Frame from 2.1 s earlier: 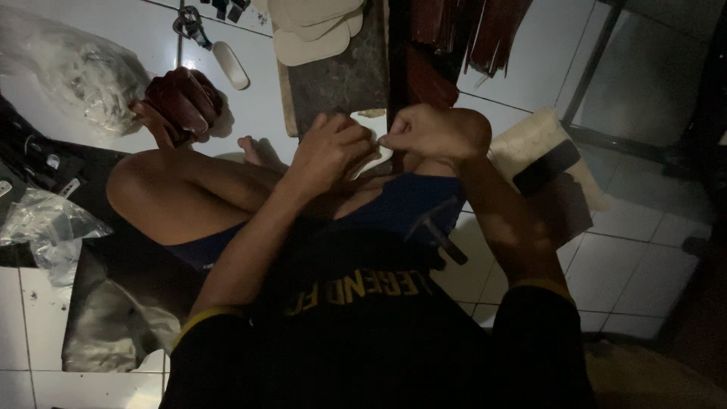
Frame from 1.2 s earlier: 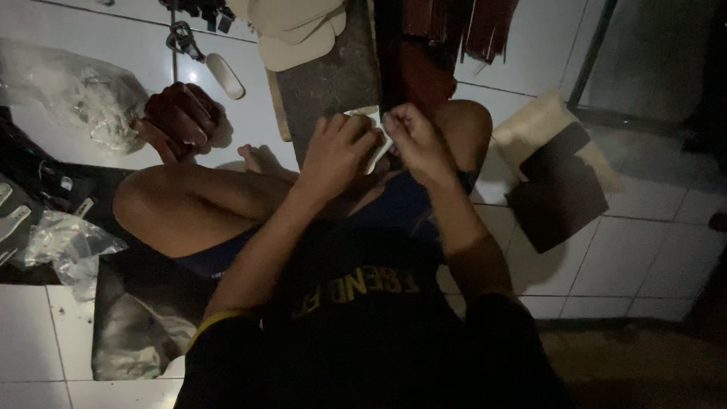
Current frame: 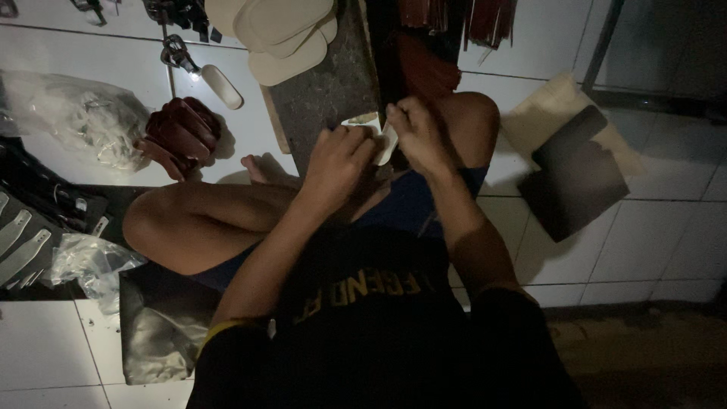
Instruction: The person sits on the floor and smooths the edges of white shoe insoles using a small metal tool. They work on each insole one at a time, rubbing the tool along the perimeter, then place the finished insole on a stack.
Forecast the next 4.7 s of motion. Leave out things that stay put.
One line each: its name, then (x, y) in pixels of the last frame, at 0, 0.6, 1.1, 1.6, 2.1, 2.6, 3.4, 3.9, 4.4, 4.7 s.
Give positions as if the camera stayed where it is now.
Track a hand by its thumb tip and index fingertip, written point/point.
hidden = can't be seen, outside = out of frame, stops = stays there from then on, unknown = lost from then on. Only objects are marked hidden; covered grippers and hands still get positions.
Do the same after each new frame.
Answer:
white insole with folded edge: (385, 142) (388, 153) (386, 160) (389, 161) (391, 162) (393, 166) (394, 168) (393, 170) stops
right hand: (390, 105)/(390, 116) (387, 144)/(388, 141) (385, 150)/(394, 143) stops

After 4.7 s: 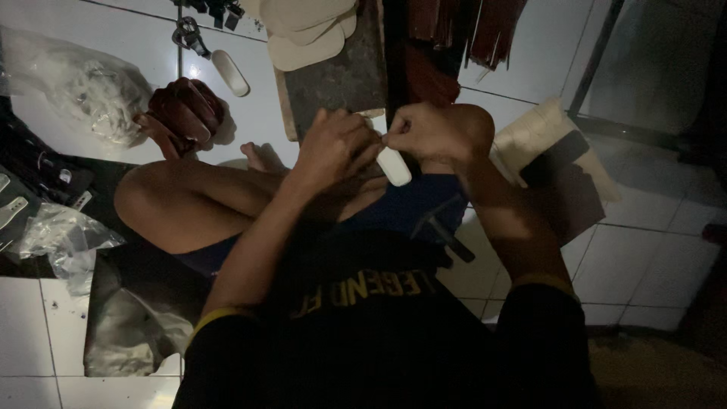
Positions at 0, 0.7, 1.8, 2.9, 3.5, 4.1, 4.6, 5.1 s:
white insole with folded edge: (392, 165) (384, 169) (380, 170) (373, 166) (371, 164) (371, 165) (374, 164) (377, 160)
left hand: (379, 149)/(373, 141) (376, 150)/(373, 139) (375, 152)/(373, 141) (371, 154)/(373, 137) (371, 151)/(376, 140) (375, 155)/(374, 146) (373, 157)/(371, 153) (362, 159)/(369, 148)

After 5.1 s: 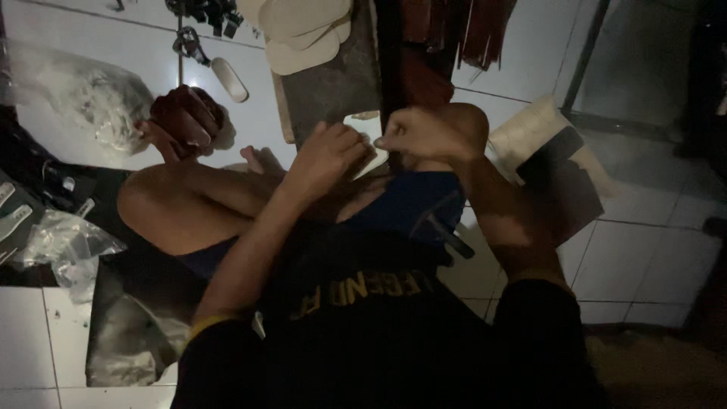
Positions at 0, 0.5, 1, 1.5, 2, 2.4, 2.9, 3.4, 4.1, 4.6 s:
white insole with folded edge: (371, 160) (372, 149) (374, 146) (368, 141) (371, 137) (371, 139) (371, 136) (366, 130) (366, 144) (330, 132)
small metal hammer: (443, 231) (441, 226) (440, 222) (439, 218) (386, 141) (389, 129) (389, 125) (388, 125) (435, 162) (436, 214)
left hand: (356, 159)/(364, 148) (364, 158)/(355, 140) (357, 167)/(366, 138) (365, 162)/(367, 142) (364, 168)/(370, 151) (371, 167)/(373, 147) (367, 165)/(369, 148) (363, 166)/(364, 151) (357, 175)/(367, 147) (319, 152)/(326, 119)
right hand: (381, 141)/(391, 140) (377, 140)/(383, 134) (382, 141)/(391, 131) (433, 224)/(446, 214) (379, 153)/(379, 132) (393, 154)/(386, 143) (387, 136)/(396, 134) (389, 139)/(395, 133) (436, 171)/(440, 169) (432, 216)/(445, 205)

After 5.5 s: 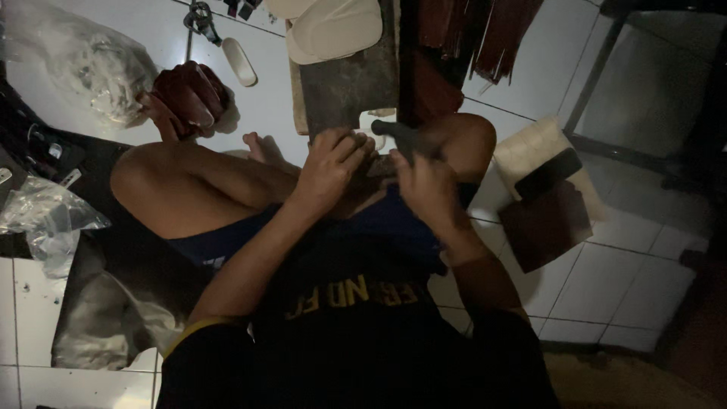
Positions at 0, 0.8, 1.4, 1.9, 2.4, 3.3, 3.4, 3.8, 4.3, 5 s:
white insole with folded edge: (369, 140) (370, 138) (352, 142) (330, 149) (290, 116) (218, 57) stops
flat white insole: hidden hidden hidden (347, 44) (347, 44) (344, 30) (352, 30) (345, 30) (354, 42) (371, 141)
small metal hammer: (407, 139) (404, 169) (449, 226) (436, 245) (438, 249) (427, 258) (427, 260) (432, 253) stops
left hand: (357, 163)/(370, 140) (361, 161)/(366, 143) (339, 151)/(356, 126) (334, 189)/(347, 149) (274, 154)/(282, 118) (324, 57)/(326, 8) (325, 62)/(332, 15) (323, 63)/(321, 19) (331, 54)/(329, 28) (357, 148)/(366, 121)
right hand: (397, 160)/(407, 165) (391, 174)/(399, 164) (446, 234)/(457, 239) (430, 256)/(441, 243) (444, 244)/(457, 230) (432, 220)/(442, 201) (431, 214)/(441, 197) (415, 202)/(423, 183) (414, 202)/(424, 183) (385, 141)/(385, 121)

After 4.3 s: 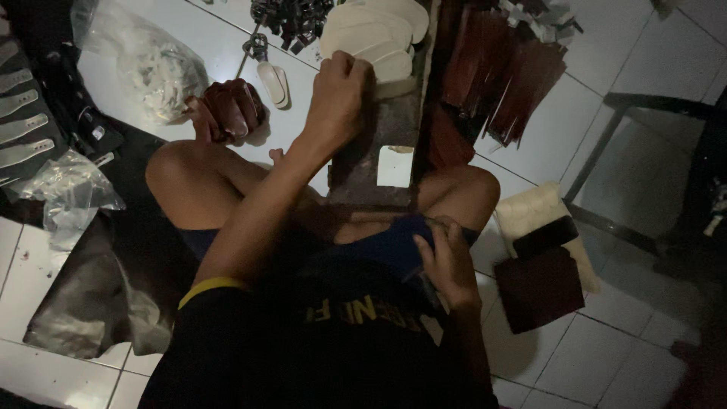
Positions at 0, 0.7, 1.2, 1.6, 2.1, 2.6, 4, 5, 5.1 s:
flat white insole: (386, 86) (387, 173) (391, 176) (395, 178) (404, 177) (409, 177) (408, 193) stops
left hand: (365, 93)/(367, 72) (373, 177)/(385, 154) (367, 182)/(387, 171) (373, 185)/(386, 176) (386, 185)/(396, 174) (392, 186)/(403, 176) (394, 183)/(393, 169) stops
right hand: (418, 236)/(430, 220) (399, 174)/(402, 157) (408, 179)/(400, 170) (414, 178)/(410, 165) (410, 162)/(405, 166) (417, 162)/(410, 166) (402, 176)/(408, 179) stops

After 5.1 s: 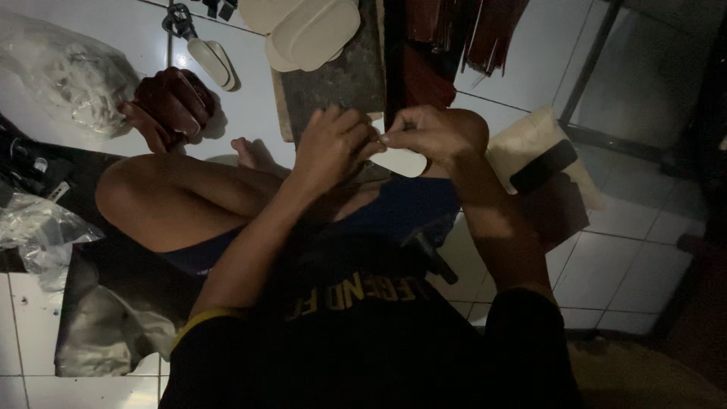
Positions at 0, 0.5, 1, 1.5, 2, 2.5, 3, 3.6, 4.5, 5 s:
flat white insole: (398, 160) (397, 163) (395, 165) (390, 167) (387, 168) (384, 169) (378, 170) (373, 170) (369, 165) (367, 164)

